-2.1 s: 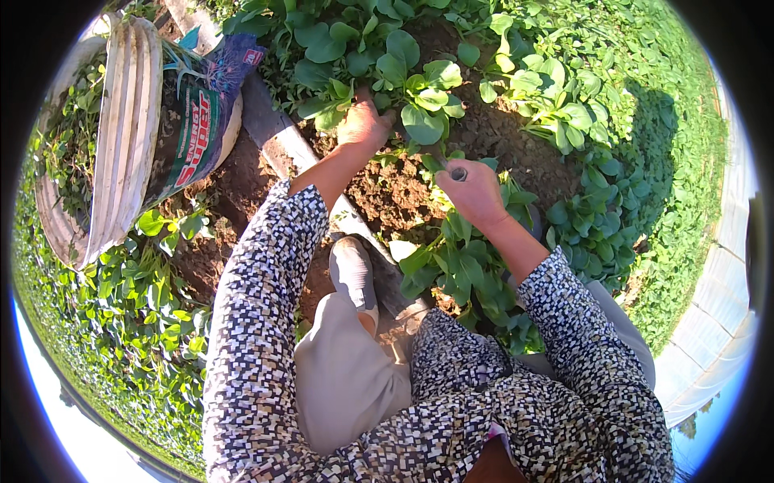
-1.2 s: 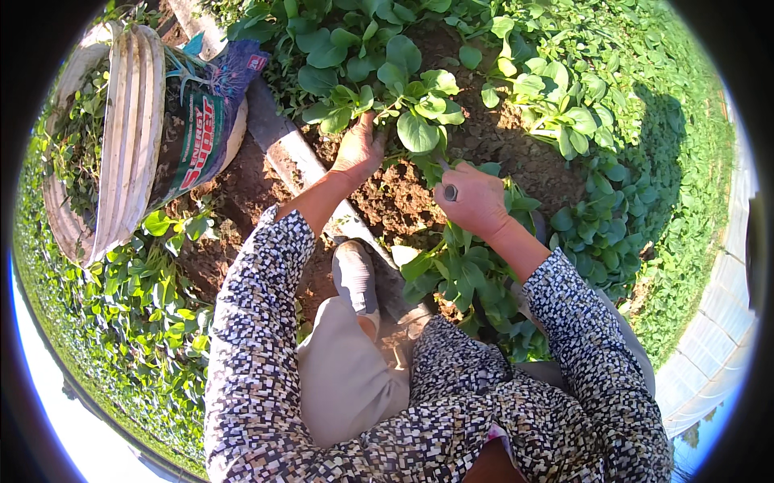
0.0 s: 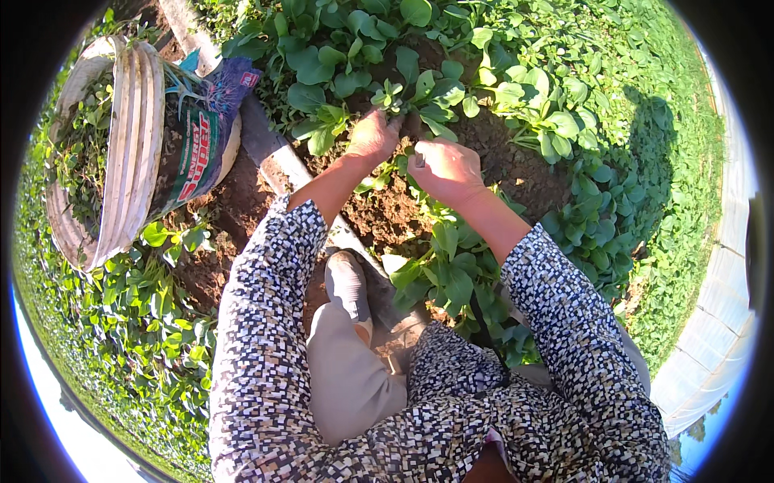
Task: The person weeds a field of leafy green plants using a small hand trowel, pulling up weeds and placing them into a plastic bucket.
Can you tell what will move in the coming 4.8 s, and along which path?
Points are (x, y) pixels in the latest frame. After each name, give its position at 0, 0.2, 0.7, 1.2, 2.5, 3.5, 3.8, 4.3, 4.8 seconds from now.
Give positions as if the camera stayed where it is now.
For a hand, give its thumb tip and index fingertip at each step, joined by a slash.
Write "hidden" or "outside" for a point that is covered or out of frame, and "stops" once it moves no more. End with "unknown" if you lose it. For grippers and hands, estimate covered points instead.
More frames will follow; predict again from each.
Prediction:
small metal hand trowel: (415, 139) (405, 148) (401, 154) (410, 151) (396, 117) (359, 179) (368, 132) (371, 163) (358, 159)
handful of small green weeds: (386, 100) (359, 145) (352, 117) (345, 125) (359, 71) (264, 158) (278, 132) (321, 110) (330, 93)
left hand: (398, 120)/(389, 114) (373, 169)/(358, 150) (368, 127)/(343, 117) (359, 133)/(337, 117) (369, 83)/(361, 70) (277, 161)/(276, 155) (289, 147)/(280, 146) (336, 121)/(310, 100) (348, 111)/(337, 86)
right hand: (415, 158)/(425, 161) (417, 179)/(430, 183) (396, 170)/(404, 177) (394, 150)/(397, 155) (395, 140)/(397, 145) (381, 205)/(389, 202) (389, 162)/(392, 167) (382, 194)/(394, 200) (356, 177)/(366, 188)

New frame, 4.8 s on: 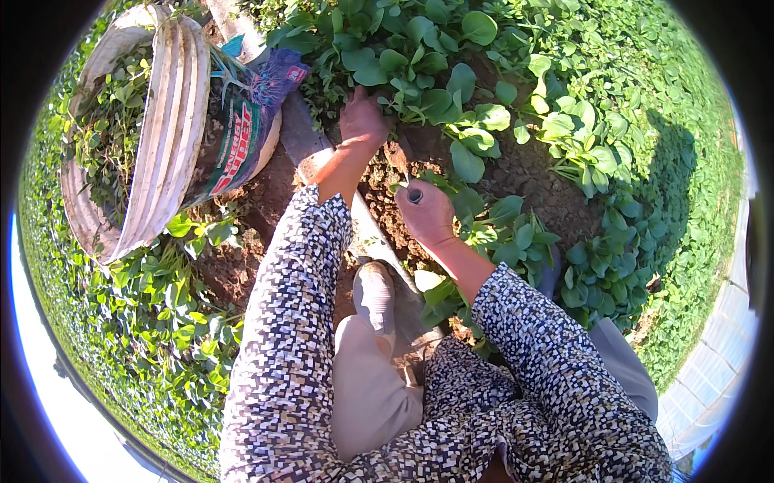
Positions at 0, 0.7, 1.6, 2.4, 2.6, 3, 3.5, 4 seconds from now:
small metal hand trowel: (403, 170) (401, 148) (406, 135) (391, 144) (369, 138) (403, 164) (372, 161) (440, 177)
handful of small green weeds: (379, 99) hidden hidden (326, 80) (318, 84) (339, 151) (336, 125) (350, 116)
left hand: (395, 120)/(386, 92) (397, 97)/(372, 79) (386, 86)/(371, 82) (348, 89)/(327, 77) (334, 89)/(319, 81) (345, 163)/(336, 149) (319, 136)/(315, 126) (344, 128)/(336, 108)
right hand: (400, 189)/(407, 201) (395, 168)/(401, 171) (393, 157)/(407, 164) (390, 159)/(399, 163) (372, 145)/(377, 145) (429, 196)/(445, 197) (376, 178)/(382, 180) (454, 212)/(465, 218)

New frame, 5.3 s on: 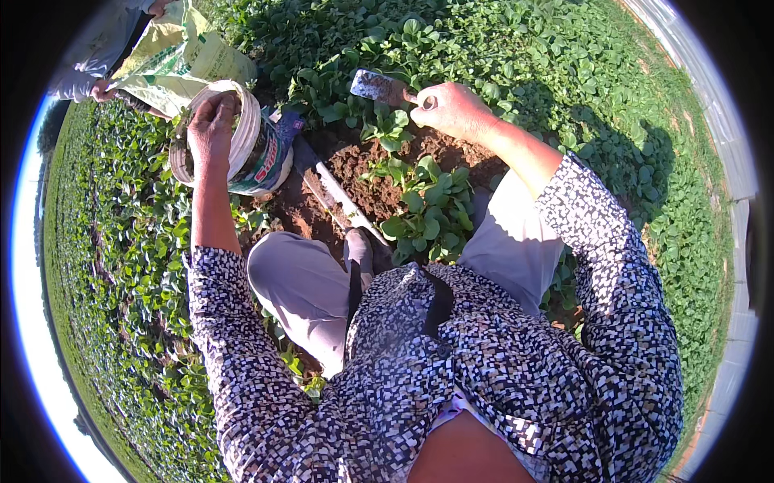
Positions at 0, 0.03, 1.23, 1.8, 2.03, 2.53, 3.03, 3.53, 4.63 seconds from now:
small metal hand trowel: (392, 92) (400, 91) (343, 91) (362, 107) (361, 123) (374, 88) (387, 58) (410, 113) hidden
white plastic bucket with printed label: (235, 142) (236, 142) (229, 145) (233, 149) (233, 149) (233, 149) (233, 149) (233, 149) (187, 157)
left hand: (230, 97)/(233, 94) (240, 91)/(244, 89) (276, 113)/(278, 111) (399, 242)/(399, 242) (354, 258)/(351, 259) (345, 312)/(340, 315) (402, 281)/(401, 284) (348, 156)/(354, 162) (163, 203)/(162, 198)
right hand: (417, 116)/(423, 115) (422, 117)/(427, 115) (378, 101)/(394, 109) (396, 119)/(411, 122) (380, 124)/(394, 124) (349, 82)/(364, 78) (418, 57)/(428, 56) (415, 110)/(423, 112) (195, 85)/(199, 80)

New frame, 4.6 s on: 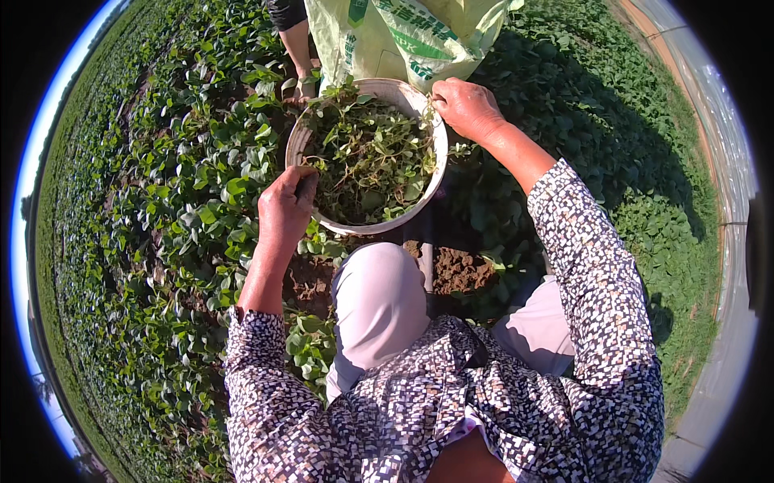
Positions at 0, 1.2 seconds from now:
white plastic bucket with printed label: (368, 157) (375, 137)
left hand: (312, 180)/(311, 172) (347, 215)/(370, 202)
right hand: (432, 99)/(437, 98) (365, 184)/(367, 169)

